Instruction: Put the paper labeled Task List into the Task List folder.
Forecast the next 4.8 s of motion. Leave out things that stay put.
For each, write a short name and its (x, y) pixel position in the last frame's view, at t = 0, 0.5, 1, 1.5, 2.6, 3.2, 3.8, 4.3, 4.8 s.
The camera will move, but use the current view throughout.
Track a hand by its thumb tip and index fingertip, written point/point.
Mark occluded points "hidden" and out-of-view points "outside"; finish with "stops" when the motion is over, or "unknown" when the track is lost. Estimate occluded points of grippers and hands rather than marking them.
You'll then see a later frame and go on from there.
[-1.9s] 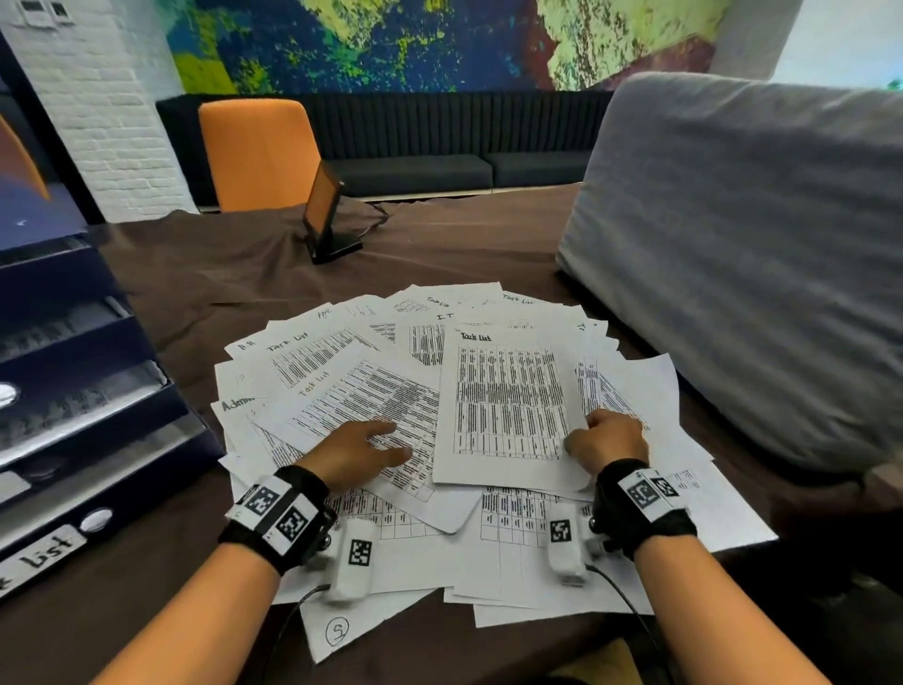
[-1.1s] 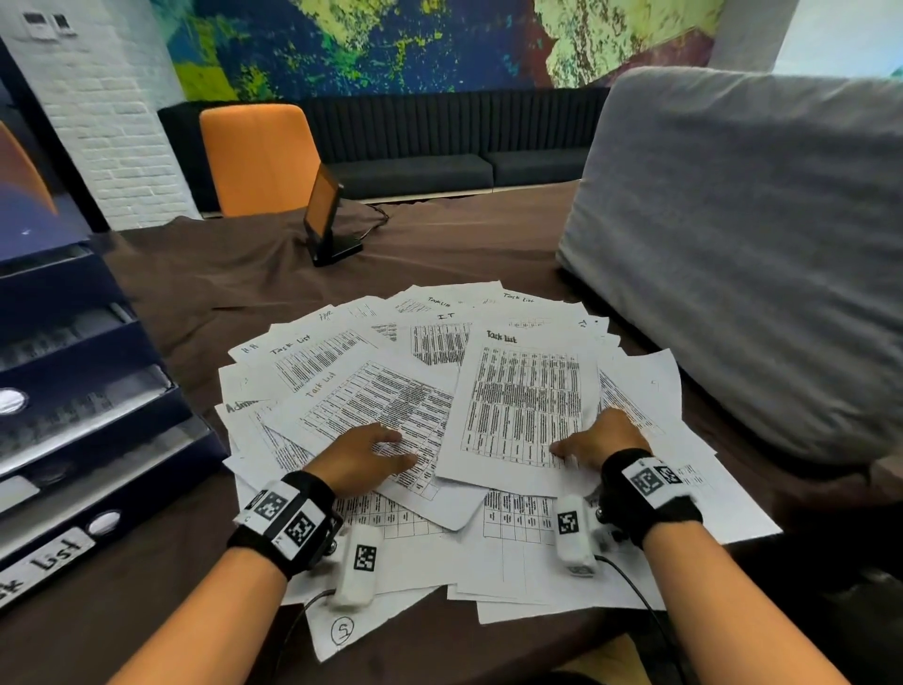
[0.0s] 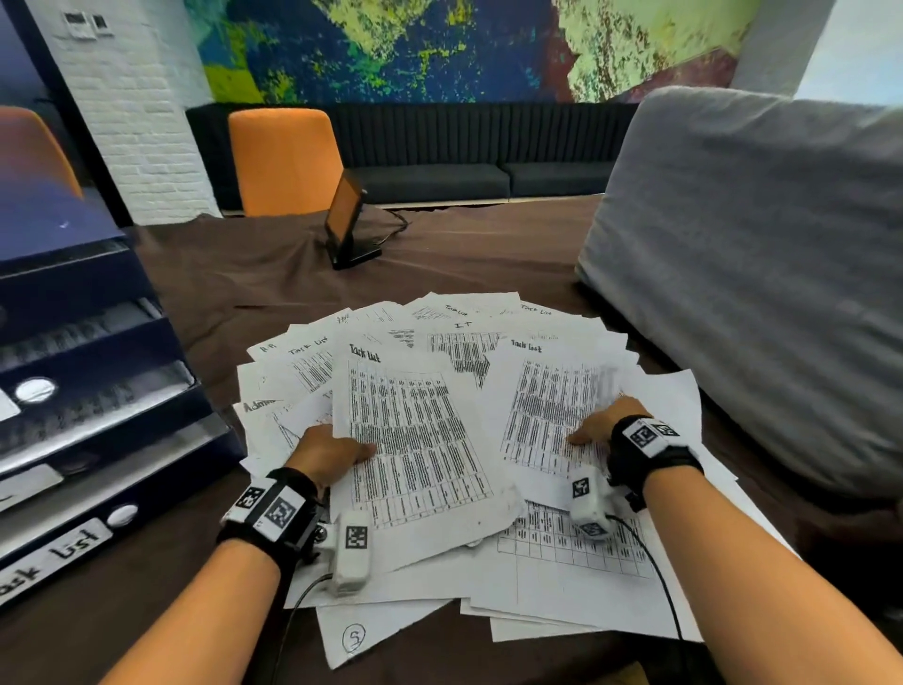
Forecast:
stack of Task List papers: (412, 441) (398, 441) (406, 442) (394, 451) (393, 461) (370, 469) (378, 436) (250, 374) (222, 369)
Task List sheet: (555, 414) (544, 299) (552, 263) (404, 420) hidden hidden hidden hidden hidden
Task List sheet: hidden hidden hidden hidden (488, 315) (410, 375) (380, 428) hidden hidden
left hand: (376, 449)/(367, 442) (359, 440)/(360, 441) (354, 436)/(354, 444) (365, 437)/(345, 440) (320, 443)/(322, 455) (317, 431)/(323, 441) (332, 434)/(317, 440) (240, 419)/(258, 413) (247, 416)/(263, 419)
right hand: (575, 439)/(601, 428) (584, 308)/(581, 306) (596, 289)/(599, 297) (447, 391)/(453, 404) (534, 327)/(530, 320) (478, 385)/(477, 380) (442, 426)/(446, 425) (482, 384)/(483, 399) (456, 382)/(459, 393)

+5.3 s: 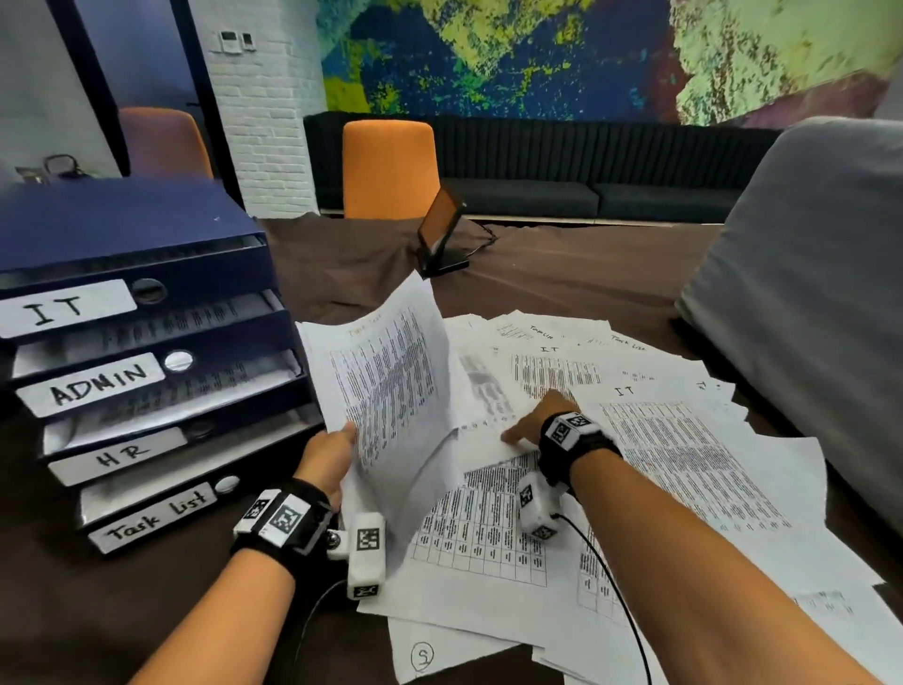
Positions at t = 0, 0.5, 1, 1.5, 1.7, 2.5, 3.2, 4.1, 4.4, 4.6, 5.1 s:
stack of Task List papers: (384, 395) (434, 447) (450, 453) (458, 376) (455, 345) (476, 351) (469, 346) (473, 329) (475, 343) (443, 350) (323, 400)
Task List sheet: (480, 393) (580, 303) (461, 421) hidden hidden hidden hidden hidden hidden hidden hidden
left hand: (356, 431)/(362, 434) (378, 443)/(377, 448) (390, 417)/(386, 432) (412, 388)/(411, 383) (417, 359)/(398, 349) (430, 349)/(426, 340) (442, 318)/(417, 307) (437, 335)/(429, 318) (433, 343)/(429, 336) (402, 344)/(389, 341) (276, 403)/(266, 395)
right hand: (512, 435)/(541, 410) (625, 360)/(625, 354) (539, 439)/(531, 426) (530, 395)/(522, 381) (534, 377)/(524, 357) (542, 370)/(526, 346) (533, 408)/(519, 392) (536, 391)/(526, 380) (539, 419)/(529, 409) (547, 417)/(542, 412) (459, 441)/(443, 408)

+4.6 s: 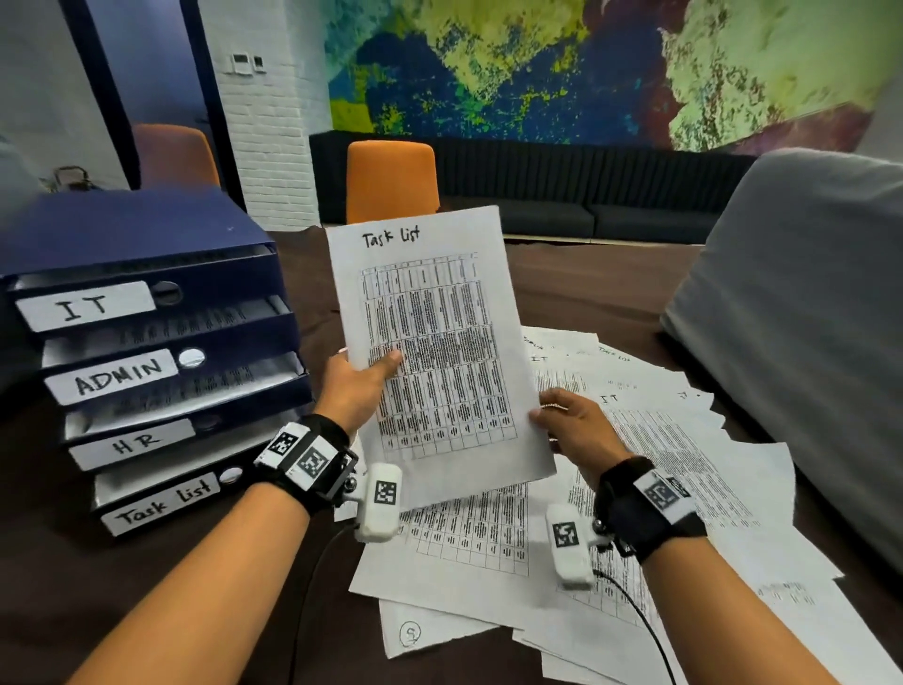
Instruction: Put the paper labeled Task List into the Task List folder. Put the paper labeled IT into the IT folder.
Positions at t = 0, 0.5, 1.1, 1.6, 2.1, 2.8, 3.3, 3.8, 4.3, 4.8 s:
stack of Task List papers: (437, 353) (324, 397) (298, 410) (305, 433) (262, 490) (206, 514) (212, 480) (186, 456) stops
left hand: (399, 346)/(387, 344) (282, 398)/(272, 392) (213, 417)/(231, 401) (209, 445)/(232, 438) (164, 517)/(195, 481) (67, 576)/(140, 530) (104, 492)/(132, 479) (108, 477)/(82, 460) (204, 472)/(201, 445) (352, 438)/(356, 429)
right hand: (533, 417)/(528, 412) (450, 438)/(436, 407) (428, 408)/(413, 403) (447, 412)/(431, 426) (411, 390)/(390, 419) (395, 376)/(362, 412) (348, 413)/(325, 420) (284, 435)/(299, 410) (238, 471)/(252, 440) (423, 421)/(436, 420)

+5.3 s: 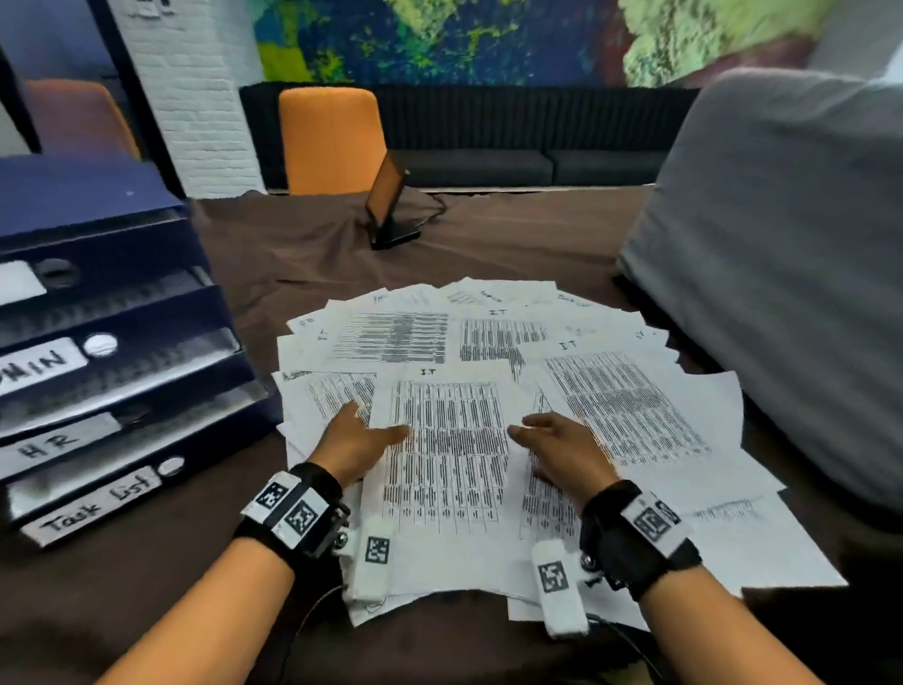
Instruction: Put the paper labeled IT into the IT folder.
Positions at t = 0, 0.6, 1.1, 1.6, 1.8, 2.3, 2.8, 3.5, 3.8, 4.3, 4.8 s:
stack of IT papers: (449, 455) (435, 444) (410, 446) (381, 434) (387, 432) (380, 435) (387, 429) (374, 416) (354, 457) (362, 449) (358, 443)
IT sheet: (624, 407) (627, 405) (603, 397) (579, 401) (545, 404) (397, 429) hidden hidden hidden hidden hidden
IT sheet: (550, 501) (550, 501) (550, 501) (550, 501) (550, 501) (550, 501) (586, 480) (517, 298) (435, 341) hidden hidden
IT sheet: (501, 340) (501, 340) (501, 340) (501, 340) (501, 340) (501, 340) (501, 340) (501, 349) (501, 352) (502, 358) (517, 360)
left hand: (411, 425)/(357, 402) (386, 433)/(375, 439) (367, 429)/(354, 380) (346, 422)/(365, 407) (367, 399)/(368, 404) (338, 435)/(329, 380) (346, 427)/(352, 397) (329, 415)/(338, 387) (329, 380)/(345, 390) (334, 430)/(337, 421) (333, 433)/(334, 406)
right hand: (508, 426)/(518, 421) (540, 415)/(565, 404) (570, 437)/(583, 436) (542, 462)/(546, 451) (479, 438)/(496, 446) (482, 405)/(503, 404) (605, 446)/(669, 421) (569, 229)/(563, 227) (506, 284)/(496, 282) (508, 367)/(539, 365) (571, 384)/(577, 388)

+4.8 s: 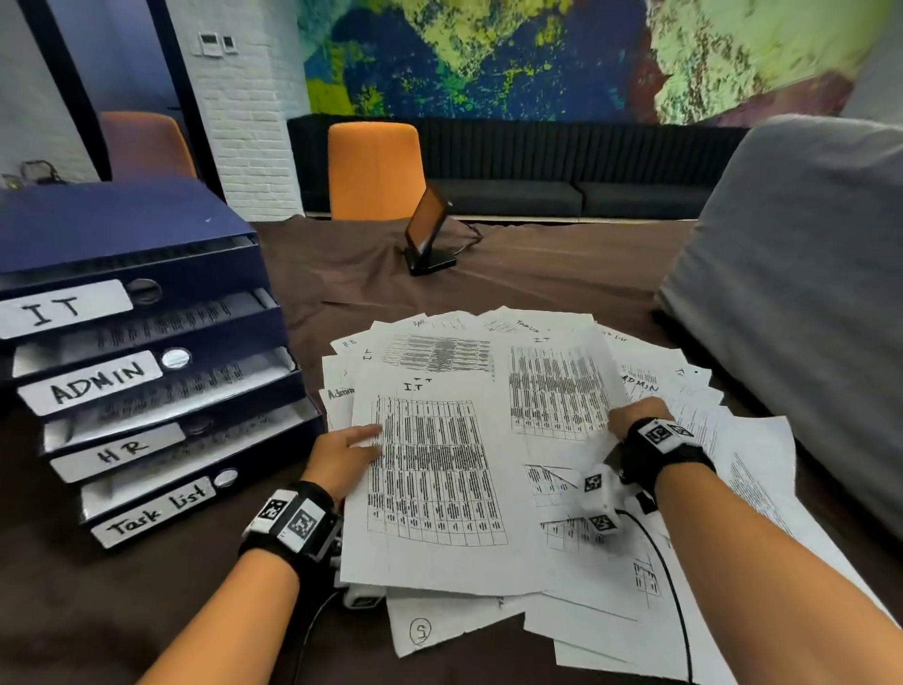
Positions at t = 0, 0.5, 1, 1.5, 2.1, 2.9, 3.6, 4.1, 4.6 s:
stack of IT papers: (435, 469) (426, 459) (442, 447) (424, 385) (458, 253) (483, 336) (394, 409) (381, 436) (390, 443)
IT sheet: (557, 391) (506, 346) (439, 423) hidden hidden hidden hidden hidden hidden
IT sheet: (437, 353) (437, 353) (437, 353) (437, 353) (437, 353) (437, 353) (437, 353) (437, 353) (456, 371)
left hand: (377, 454)/(378, 428) (363, 445)/(372, 423) (384, 456)/(394, 412) (369, 419)/(383, 365) (401, 316)/(404, 311) (435, 346)/(430, 333) (353, 429)/(358, 435) (339, 455)/(349, 453) (343, 461)/(352, 461)
right hand: (613, 419)/(619, 423) (559, 385)/(560, 382) (497, 448)/(499, 443) (499, 402)/(508, 400) (549, 308)/(548, 289) (543, 339)/(533, 318) (502, 383)/(516, 366) (491, 419)/(514, 405) (488, 415)/(517, 419)

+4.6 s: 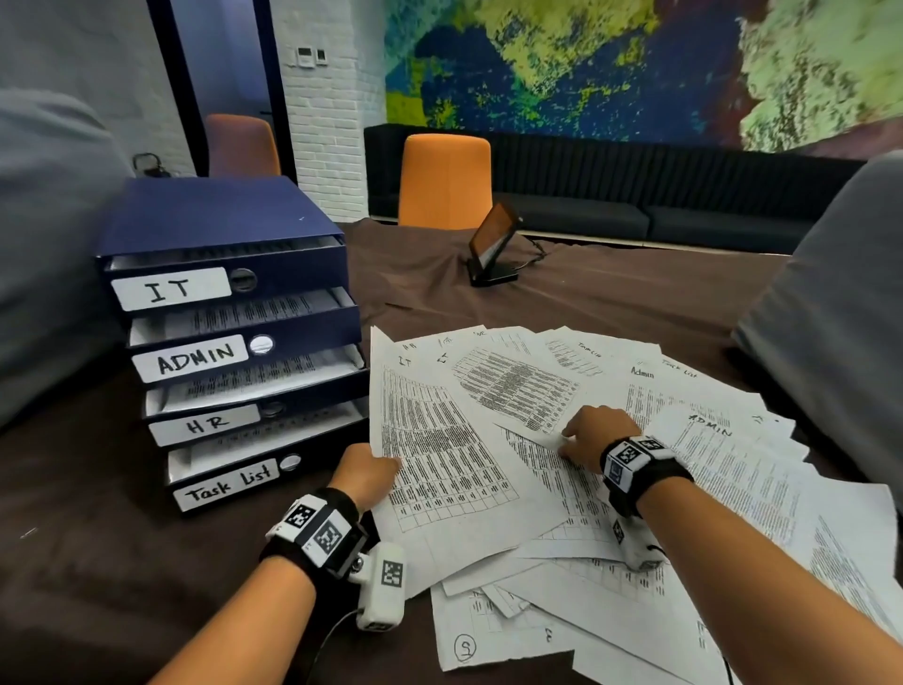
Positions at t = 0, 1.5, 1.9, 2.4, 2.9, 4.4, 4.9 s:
stack of IT papers: (444, 452) (489, 396) (511, 414) (662, 281) (581, 342) (560, 378) (521, 443)
IT sheet: (519, 388) (489, 391) hidden hidden hidden hidden hidden
left hand: (398, 463)/(406, 464) (445, 420)/(446, 407) (453, 419)/(458, 412) (474, 377)/(450, 325) (517, 374)/(518, 364) (516, 379)/(515, 376) (469, 437)/(475, 430)
right hand: (545, 436)/(574, 445) (552, 408)/(588, 380) (573, 415)/(568, 402) (697, 285)/(694, 268) (658, 338)/(641, 321) (628, 423)/(619, 407) (604, 449)/(594, 438)

